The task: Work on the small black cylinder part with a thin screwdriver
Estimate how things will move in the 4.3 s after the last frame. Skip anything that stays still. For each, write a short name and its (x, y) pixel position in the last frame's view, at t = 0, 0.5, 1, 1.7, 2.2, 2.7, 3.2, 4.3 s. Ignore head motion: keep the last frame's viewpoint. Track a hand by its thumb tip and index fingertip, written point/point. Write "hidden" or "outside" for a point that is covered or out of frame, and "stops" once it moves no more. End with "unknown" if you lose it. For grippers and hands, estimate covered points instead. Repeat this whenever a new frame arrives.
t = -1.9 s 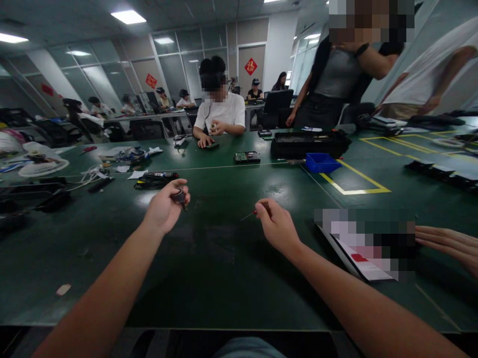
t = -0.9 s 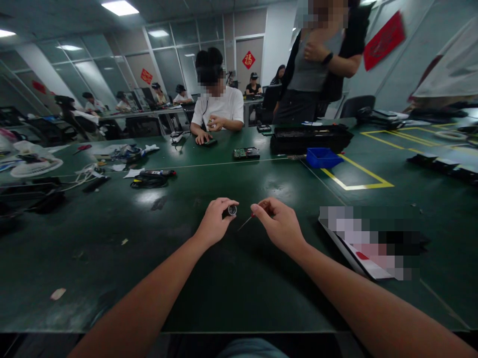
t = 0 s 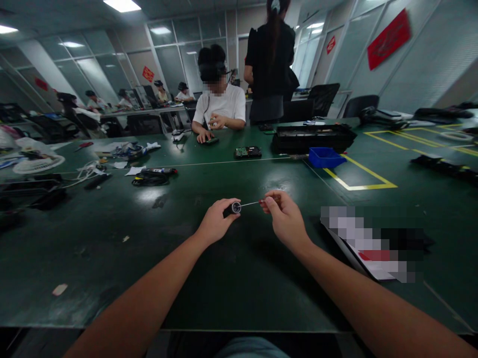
left hand: (237, 214)/(241, 202) (237, 215)/(241, 202) (237, 216)/(242, 203) (237, 215)/(241, 202) (239, 217)/(244, 205) (239, 219)/(245, 204) (236, 217)/(241, 206) (242, 218)/(240, 215)
right hand: (266, 197)/(264, 197) (258, 199)/(269, 216) (259, 205)/(256, 211) (260, 201)/(259, 201) (270, 193)/(266, 199) (262, 200)/(259, 203) stops

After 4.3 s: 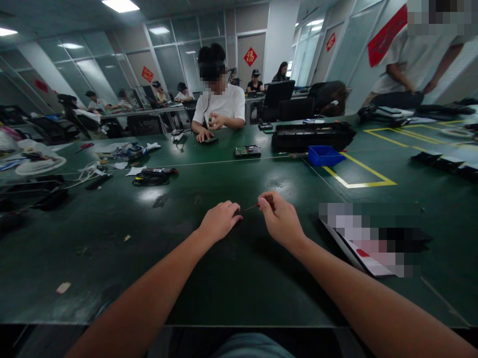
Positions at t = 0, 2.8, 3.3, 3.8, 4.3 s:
small black cylinder part: (237, 212) hidden (202, 193) (237, 211) (230, 205)

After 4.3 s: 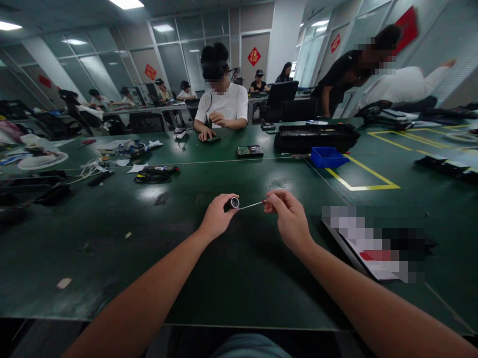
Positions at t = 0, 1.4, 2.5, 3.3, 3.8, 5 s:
small black cylinder part: (232, 204) (233, 206) (237, 208) (236, 210) (227, 199) (211, 197)
small round metal insert: (235, 203) (237, 205) (242, 207) (244, 211) (242, 220) hidden
left hand: (236, 208)/(239, 197) (239, 211)/(243, 198) (243, 212)/(247, 200) (240, 214)/(245, 202) (237, 202)/(234, 193) (220, 183)/(221, 187)
right hand: (270, 195)/(266, 197) (259, 202)/(255, 206) (275, 188)/(269, 195) (270, 194)/(267, 199) stops

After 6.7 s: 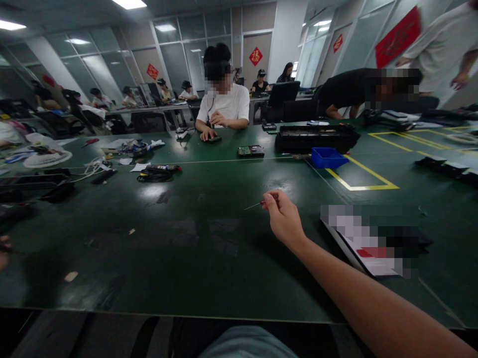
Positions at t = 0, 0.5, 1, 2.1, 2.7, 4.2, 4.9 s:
right hand: (266, 194)/(262, 199) (265, 194)/(262, 199) (265, 195)/(261, 199) (263, 197)/(260, 200) (269, 194)/(266, 197) (261, 203)/(258, 204) (263, 198)/(262, 198)

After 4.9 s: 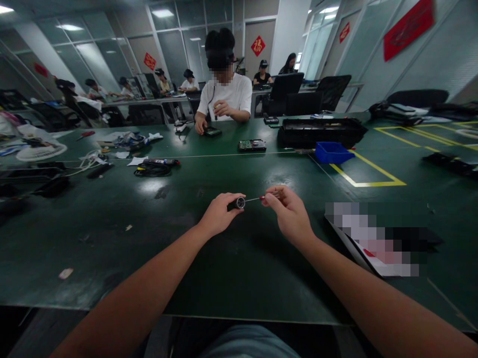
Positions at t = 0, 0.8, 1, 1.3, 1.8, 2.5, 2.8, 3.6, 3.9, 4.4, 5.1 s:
right hand: (267, 194)/(266, 194) (272, 187)/(268, 192) (272, 187)/(268, 192) (271, 187)/(268, 191) (263, 192)/(268, 203) (267, 195)/(261, 194) (267, 192)/(265, 192) (274, 187)/(269, 192) (265, 190)/(264, 199) (267, 193)/(262, 200) (273, 185)/(266, 191)

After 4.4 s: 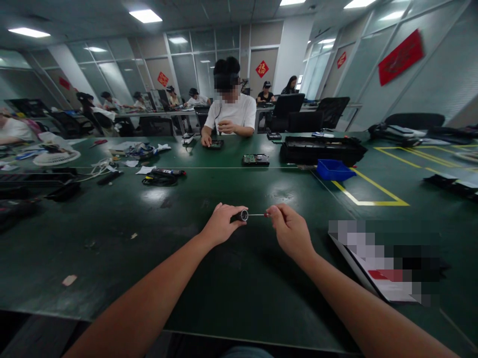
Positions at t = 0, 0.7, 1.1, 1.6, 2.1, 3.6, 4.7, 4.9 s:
small black cylinder part: (240, 216) (240, 213) (241, 218) (235, 206) (267, 227) hidden hidden (76, 215)
thin screwdriver: (266, 215) (267, 209) (271, 213) (280, 201) (282, 201) (274, 205) stops
small round metal insert: (244, 216) (243, 212) (251, 225) (271, 228) (273, 229) hidden hidden hidden
left hand: (245, 222)/(249, 210) (245, 218)/(247, 206) (243, 224)/(248, 213) (241, 211)/(241, 200) (274, 231)/(275, 227) unknown
right hand: (271, 208)/(266, 215) (277, 201)/(270, 206) (281, 199)/(276, 207) (289, 199)/(285, 199) (290, 202)/(286, 199) (280, 205)/(276, 203) stops

